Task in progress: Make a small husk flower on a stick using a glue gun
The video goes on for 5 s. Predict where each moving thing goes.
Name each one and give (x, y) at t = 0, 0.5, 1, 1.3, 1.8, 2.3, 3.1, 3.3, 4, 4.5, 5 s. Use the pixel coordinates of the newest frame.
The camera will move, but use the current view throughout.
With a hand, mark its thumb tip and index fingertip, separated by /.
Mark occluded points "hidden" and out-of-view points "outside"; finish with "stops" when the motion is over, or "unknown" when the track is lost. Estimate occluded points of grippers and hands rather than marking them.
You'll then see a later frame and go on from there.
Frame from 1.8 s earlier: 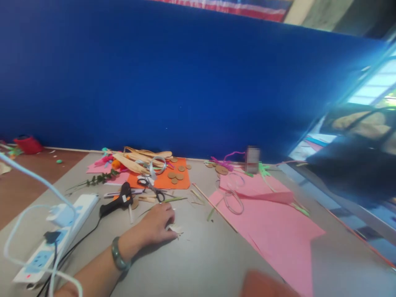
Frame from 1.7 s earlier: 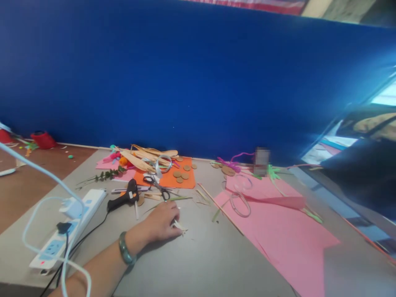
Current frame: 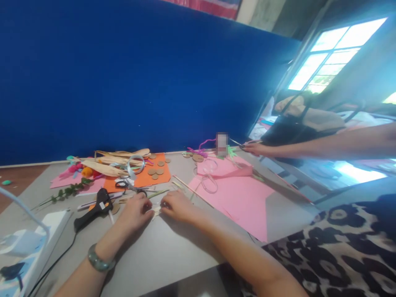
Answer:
pale corn husk petal: (157, 211) (158, 211) (158, 208) (158, 212) (159, 211) (159, 206) (158, 204) (157, 204) (158, 204) (152, 201) (150, 193)
left hand: (151, 209)/(151, 210) (153, 211)/(153, 214) (156, 209)/(154, 214) (159, 209)/(155, 214) (159, 209)/(156, 213) (159, 210)/(159, 214) (156, 206)/(155, 211) (154, 205)/(155, 209) (152, 209)/(155, 212) (150, 202)/(151, 205) (149, 196)/(148, 197)
right hand: (162, 209)/(163, 207) (162, 210)/(164, 209) (159, 214)/(158, 205) (158, 213)/(162, 211) (160, 208)/(160, 209) (161, 208)/(159, 205) (161, 204)/(158, 199) (161, 203)/(158, 198) (165, 207)/(161, 204) (170, 192)/(168, 191) (162, 207)/(160, 208)

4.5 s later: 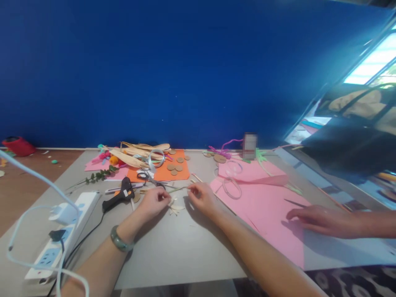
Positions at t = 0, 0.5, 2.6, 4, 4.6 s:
black hot glue gun: (122, 195) (122, 195) (114, 192) (278, 173) (208, 191)
pale corn husk petal: (171, 198) (170, 190) hidden outside (168, 194)
left hand: (169, 199)/(170, 201) (170, 193)/(168, 193) (178, 221)/(179, 223) outside (169, 200)/(164, 200)
right hand: (190, 192)/(188, 189) (181, 206)/(179, 206) (110, 190)/(121, 188) (289, 165)/(270, 165) (212, 183)/(209, 186)

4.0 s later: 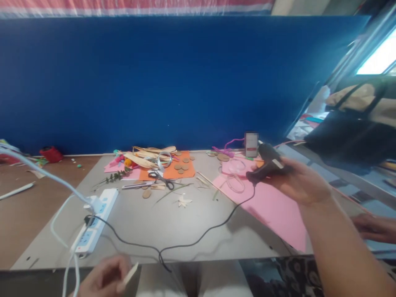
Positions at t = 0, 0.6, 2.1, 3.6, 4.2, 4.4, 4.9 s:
black hot glue gun: (268, 163) (211, 184) (204, 198) (200, 181) stops
pale corn husk petal: (131, 274) (177, 185) (174, 175) (178, 168) (177, 168) stops
left hand: (127, 283)/(124, 286) (178, 189)/(174, 190) (177, 180)/(174, 180) (182, 172)/(178, 172) (180, 173)/(177, 173) (179, 173)/(176, 173) (179, 176)/(177, 174)
right hand: (276, 156)/(260, 157) (214, 177)/(212, 179) (207, 195)/(203, 188) (199, 182)/(199, 170) stops

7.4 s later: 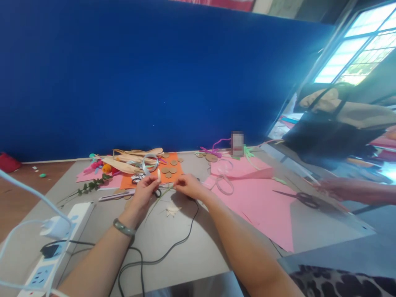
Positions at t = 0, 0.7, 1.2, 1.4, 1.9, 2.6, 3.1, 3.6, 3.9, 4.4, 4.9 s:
pale corn husk petal: (159, 174) (160, 177) (161, 179) (163, 181) (168, 184) (166, 181) (166, 180) (168, 181) stops
pale corn husk petal: (172, 210) (166, 208) (166, 203) (170, 193) (169, 189) (167, 183) (167, 182) (168, 183) stops
left hand: (162, 180)/(159, 180) (163, 182)/(159, 182) (164, 185)/(161, 184) (165, 186)/(163, 186) (170, 188)/(167, 190) (169, 186)/(167, 187) (168, 186)/(167, 187) (169, 186)/(169, 187) stops
right hand: (176, 188)/(174, 189) (166, 208)/(165, 208) (167, 204)/(167, 205) (172, 195)/(173, 195) (171, 195)/(171, 191) (167, 183)/(170, 180) (167, 184)/(169, 184) (168, 181)/(171, 184) (168, 182)/(170, 186) (169, 181)/(172, 183) (168, 182)/(171, 183)

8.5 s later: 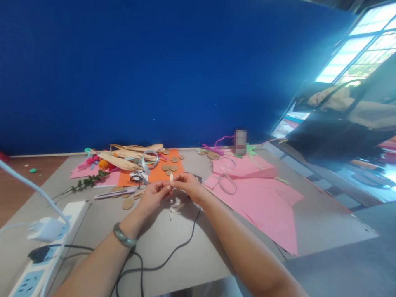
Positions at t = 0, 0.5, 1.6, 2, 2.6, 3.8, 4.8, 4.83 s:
black hot glue gun: (197, 180) (197, 180) (197, 180) (197, 180) (197, 180) (199, 171) (194, 178) (194, 178)
left hand: (173, 186)/(172, 190) (171, 184)/(169, 188) (170, 183)/(170, 187) (170, 182)/(169, 187) (170, 182)/(169, 186) (167, 180)/(165, 184) stops
right hand: (170, 183)/(174, 183) (169, 181)/(173, 183) (170, 179)/(174, 183) (170, 179)/(174, 183) (170, 179)/(174, 183) (195, 181)/(196, 180) (190, 186)/(187, 187) (190, 186)/(187, 187)

